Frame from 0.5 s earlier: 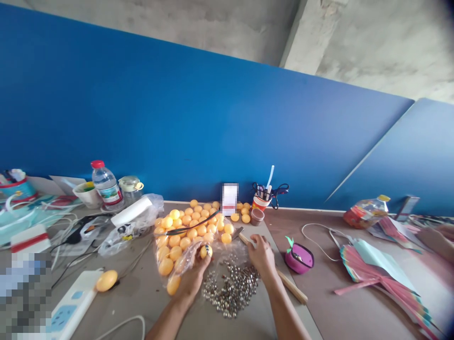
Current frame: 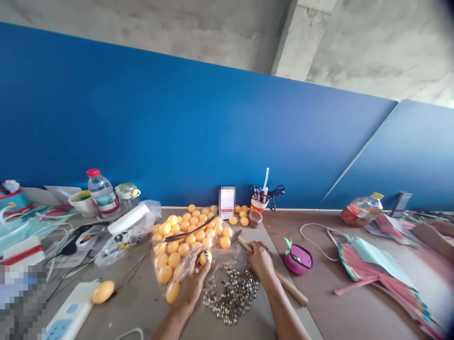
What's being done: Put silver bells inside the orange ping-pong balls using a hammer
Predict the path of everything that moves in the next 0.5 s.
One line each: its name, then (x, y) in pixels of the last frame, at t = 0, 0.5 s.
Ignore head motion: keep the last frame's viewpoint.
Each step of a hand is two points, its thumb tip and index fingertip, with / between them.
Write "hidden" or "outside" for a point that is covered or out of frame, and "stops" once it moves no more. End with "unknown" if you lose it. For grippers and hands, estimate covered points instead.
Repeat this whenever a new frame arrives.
wooden-handled hammer: (270, 268) (260, 257)
right hand: (253, 251)/(249, 248) (247, 241)/(241, 235)

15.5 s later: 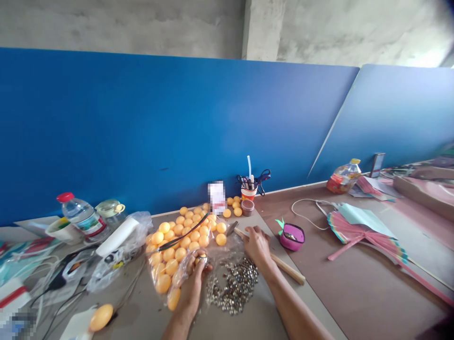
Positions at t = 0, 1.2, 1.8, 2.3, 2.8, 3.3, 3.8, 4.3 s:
right hand: (248, 236)/(245, 230) (219, 260)/(216, 260) (216, 262)/(212, 261) (215, 262)/(214, 262) stops

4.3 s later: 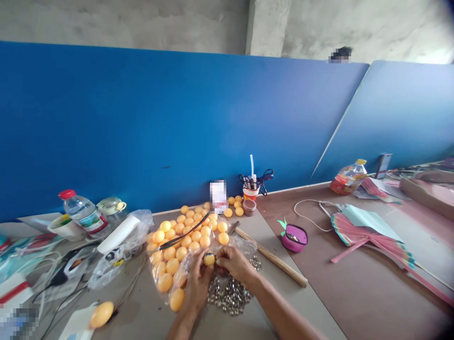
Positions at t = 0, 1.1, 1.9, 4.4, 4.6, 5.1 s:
wooden-handled hammer: (269, 255) (269, 255) (269, 255) (247, 251) (260, 245) (266, 252)
left hand: (211, 262)/(208, 249) (211, 263)/(210, 250) (212, 261)/(208, 250) (205, 254)/(202, 249) (205, 255)/(201, 248) (209, 259)/(204, 251)
right hand: (218, 263)/(218, 261) (218, 263)/(219, 263) (218, 260)/(219, 260) (233, 242)/(230, 247) (243, 233)/(240, 230) (248, 237)/(247, 235)

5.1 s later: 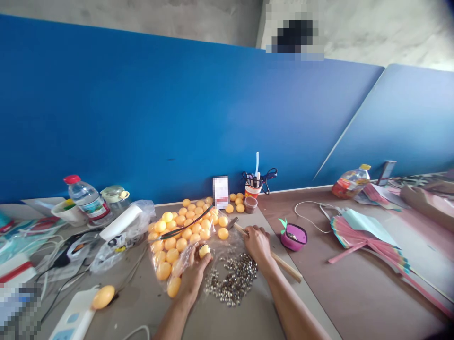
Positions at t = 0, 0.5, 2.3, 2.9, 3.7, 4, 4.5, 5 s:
right hand: (247, 234)/(246, 231) (223, 270)/(216, 275) (216, 252)/(216, 251) (216, 251)/(217, 253) (216, 253)/(218, 255) stops

